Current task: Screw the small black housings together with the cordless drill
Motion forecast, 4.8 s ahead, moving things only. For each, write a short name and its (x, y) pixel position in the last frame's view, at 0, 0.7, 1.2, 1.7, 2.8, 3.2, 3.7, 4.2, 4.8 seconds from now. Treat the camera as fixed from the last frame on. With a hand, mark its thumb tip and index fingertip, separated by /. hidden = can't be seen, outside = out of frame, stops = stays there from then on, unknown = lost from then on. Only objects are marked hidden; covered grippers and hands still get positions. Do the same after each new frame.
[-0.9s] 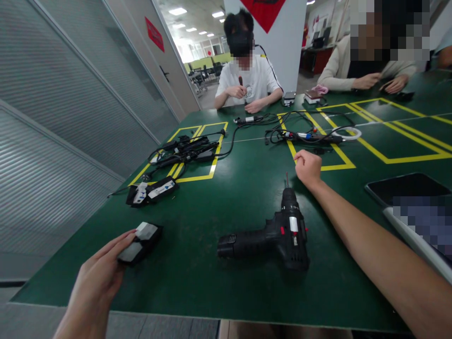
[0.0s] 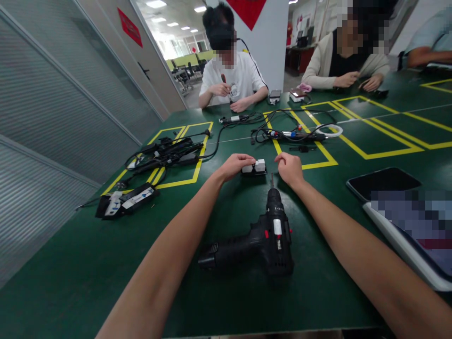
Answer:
black cordless drill: (266, 241) (266, 241) (266, 241) (266, 241) (279, 208) (304, 165) (306, 183) (305, 187) (301, 190)
left hand: (256, 162)/(257, 163) (255, 163)/(257, 164) (254, 163)/(258, 164) (251, 172)/(254, 166) (267, 237)/(260, 210) (276, 191)/(280, 175) (251, 170)/(254, 166) stops
right hand: (282, 160)/(274, 161) (249, 199)/(237, 198) (267, 198)/(256, 197) (276, 200)/(266, 199) unknown

